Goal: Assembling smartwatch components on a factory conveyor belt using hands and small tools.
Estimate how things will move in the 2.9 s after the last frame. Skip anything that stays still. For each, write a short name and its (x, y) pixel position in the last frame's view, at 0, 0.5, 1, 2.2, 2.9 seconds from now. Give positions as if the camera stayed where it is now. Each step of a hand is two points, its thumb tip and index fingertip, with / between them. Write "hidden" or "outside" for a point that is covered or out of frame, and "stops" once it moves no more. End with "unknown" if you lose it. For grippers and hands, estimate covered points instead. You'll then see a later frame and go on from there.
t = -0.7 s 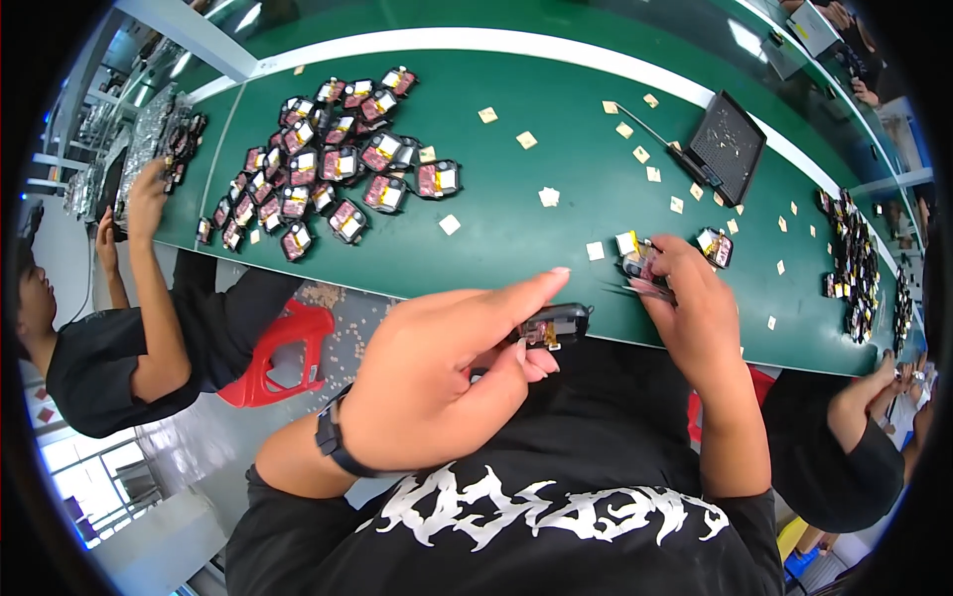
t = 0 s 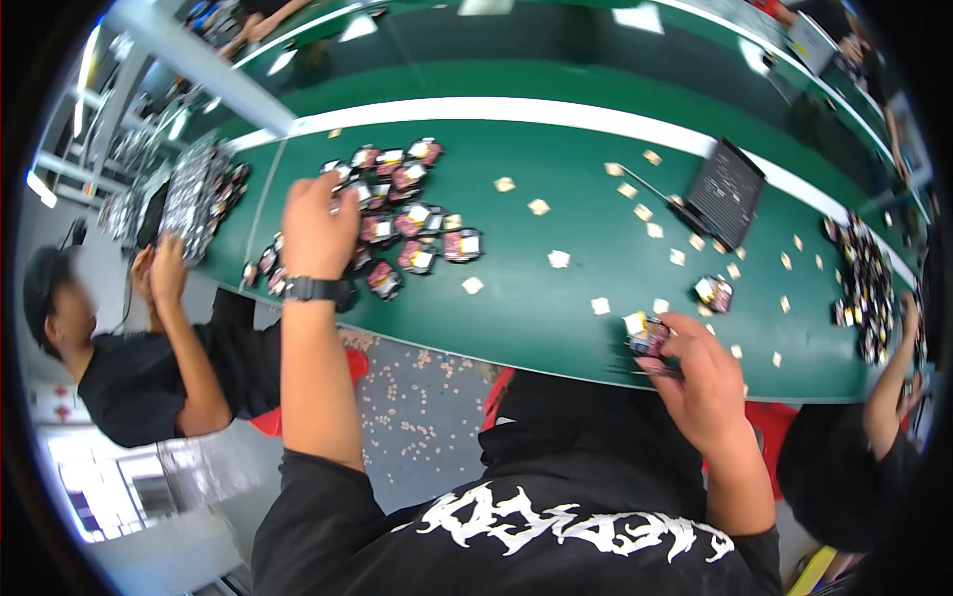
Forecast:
black smartwatch module with loose silver battery: (648, 337) (651, 332) (641, 358) (630, 365) (641, 369)
metal tweezers: (640, 371) (688, 367) (682, 369) (671, 388) (673, 384)
left hand: (348, 192)/(336, 177) (642, 344)/(659, 320) (633, 369)/(644, 345) (632, 376)/(630, 381) (632, 385)/(637, 373)
right hand: (653, 363)/(674, 345) (656, 372)/(690, 352) (673, 386)/(674, 384) (665, 394)/(675, 365) (648, 385)/(646, 377)

